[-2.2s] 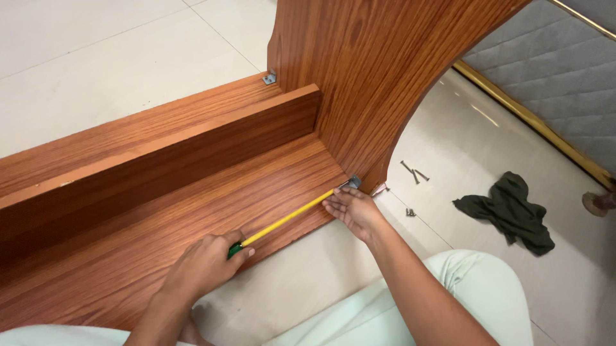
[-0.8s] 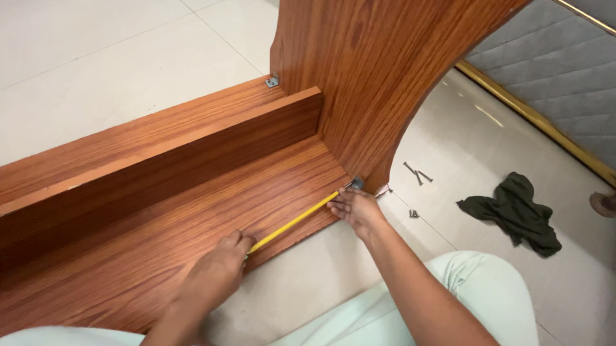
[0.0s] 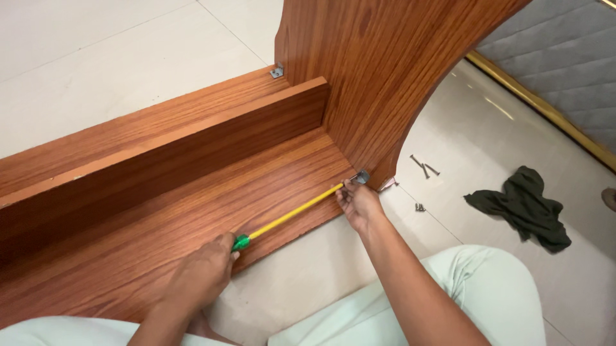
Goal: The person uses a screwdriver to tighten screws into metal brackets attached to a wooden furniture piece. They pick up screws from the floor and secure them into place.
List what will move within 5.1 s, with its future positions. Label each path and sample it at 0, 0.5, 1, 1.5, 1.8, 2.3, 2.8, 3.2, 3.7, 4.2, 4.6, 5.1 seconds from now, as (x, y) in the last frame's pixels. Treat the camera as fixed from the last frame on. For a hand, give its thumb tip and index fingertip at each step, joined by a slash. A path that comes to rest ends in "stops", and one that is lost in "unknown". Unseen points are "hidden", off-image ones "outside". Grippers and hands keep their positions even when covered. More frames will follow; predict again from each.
yellow screwdriver with green handle: (273, 225) (269, 228) (270, 223) (262, 214) (265, 210) (268, 226) (267, 216) (272, 226) (270, 221) (270, 213) (269, 223) (267, 216)
left hand: (241, 253)/(233, 246) (245, 258)/(235, 258) (233, 248)/(226, 241) (239, 246)/(226, 247) (223, 229)/(219, 223) (241, 253)/(227, 255) (241, 238)/(231, 234) (265, 254)/(245, 263) (255, 242)/(242, 245) (231, 248)/(225, 233) (248, 254)/(229, 258) (225, 246)/(213, 238)
right hand: (348, 181)/(345, 183) (341, 186)/(327, 185) (337, 187)/(330, 187) (330, 184)/(324, 182) (332, 184)/(325, 181) (328, 184)/(326, 185) (329, 182)/(322, 184) (328, 186)/(319, 183) (330, 184)/(323, 185) stops

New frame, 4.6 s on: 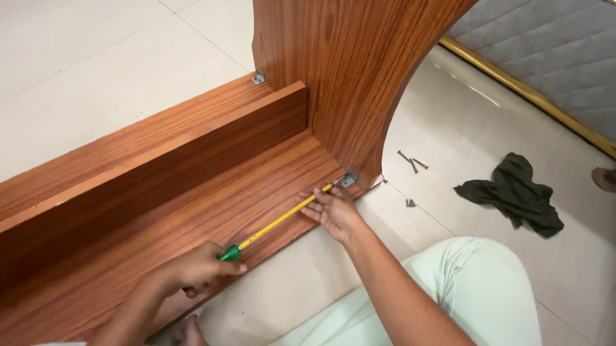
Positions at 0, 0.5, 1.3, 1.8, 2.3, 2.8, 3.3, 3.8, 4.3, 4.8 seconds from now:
left hand: (240, 265)/(222, 271) (217, 259)/(205, 252) (237, 269)/(221, 272) (232, 268)/(231, 248) (249, 268)/(248, 257) (232, 257)/(227, 256) (246, 264)/(224, 257) (250, 269)/(240, 263) (253, 272)/(238, 279) (251, 272)/(249, 265)

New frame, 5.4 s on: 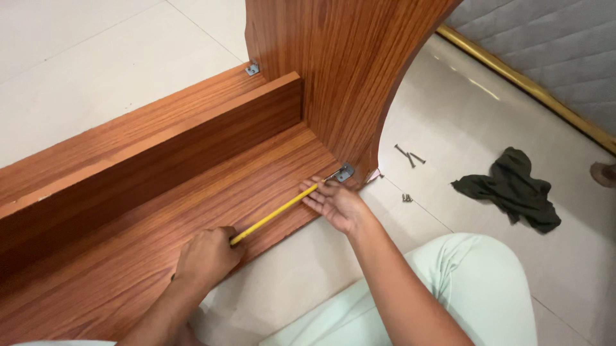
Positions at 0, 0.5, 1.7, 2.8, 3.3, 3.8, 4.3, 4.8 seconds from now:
left hand: (240, 245)/(234, 241) (241, 241)/(238, 231) (242, 272)/(237, 262) (239, 252)/(231, 249) (206, 254)/(201, 248) (163, 208)/(194, 223) (193, 220)/(202, 226) (202, 226)/(208, 231)

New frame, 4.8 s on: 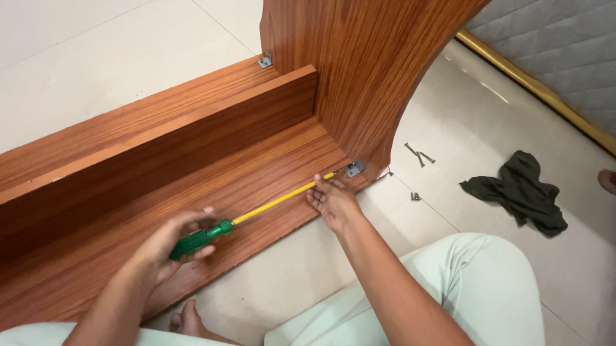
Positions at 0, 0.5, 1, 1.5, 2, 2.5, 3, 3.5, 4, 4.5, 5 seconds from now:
yellow screwdriver with green handle: (258, 210) (254, 207) (247, 196) (248, 198) (251, 206) (205, 200) (218, 182) (239, 186) (246, 191) (247, 197) (247, 197)
metal corner bracket: (354, 169) (354, 169) (354, 169) (354, 169) (354, 169) (350, 168) (338, 180) (327, 192) (318, 195) (312, 194) (316, 197)
left hand: (207, 214)/(212, 219) (207, 223)/(208, 229) (176, 217)/(175, 218) (175, 211)/(180, 218) (181, 214)/(186, 242) (178, 239)/(154, 253) (194, 216)/(176, 229) (212, 224)/(199, 225) (212, 236)/(201, 220) (295, 213)/(293, 188) (322, 208)/(314, 189)
right hand: (315, 174)/(316, 179) (316, 175)/(317, 177) (321, 172)/(319, 173) (327, 172)/(322, 171) (333, 172)/(334, 170) (352, 172)/(348, 169) (355, 176)/(355, 169) (332, 182)/(331, 178) (330, 186)/(329, 183) (391, 193)/(392, 195) (428, 194)/(426, 189)

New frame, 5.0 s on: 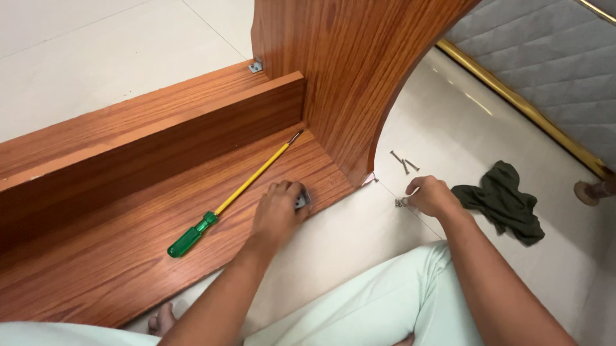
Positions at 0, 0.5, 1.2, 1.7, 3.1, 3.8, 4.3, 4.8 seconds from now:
metal corner bracket: (302, 199) (391, 185) hidden hidden (427, 200) stops
bunch of long screws: (404, 162) (404, 162) (404, 162) (404, 162) (404, 162) hidden hidden (494, 175)
single small screw: (375, 180) (375, 180) (375, 180) (375, 180) (374, 174) (398, 195) stops
left hand: (308, 209)/(301, 191) (346, 219)/(335, 200) (314, 233)/(294, 188) stops
right hand: (411, 200)/(410, 194) (404, 191)/(400, 190) (404, 187)/(401, 181) (398, 204)/(396, 195) (384, 184)/(381, 176) (402, 169)/(393, 164) (418, 178)/(397, 160) (493, 196)/(482, 180)

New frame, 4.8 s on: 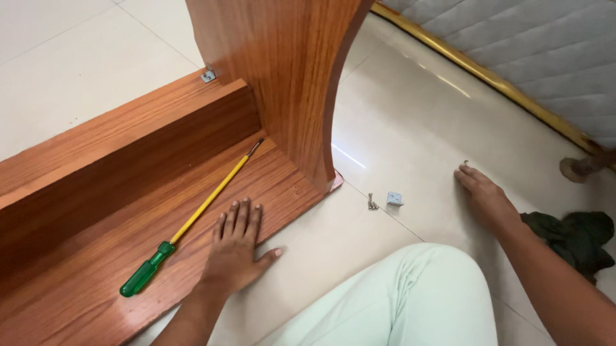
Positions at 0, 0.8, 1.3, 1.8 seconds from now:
right hand: (468, 186)/(456, 169) (434, 190)/(432, 180) (396, 209)/(386, 203) (420, 179)/(414, 162)

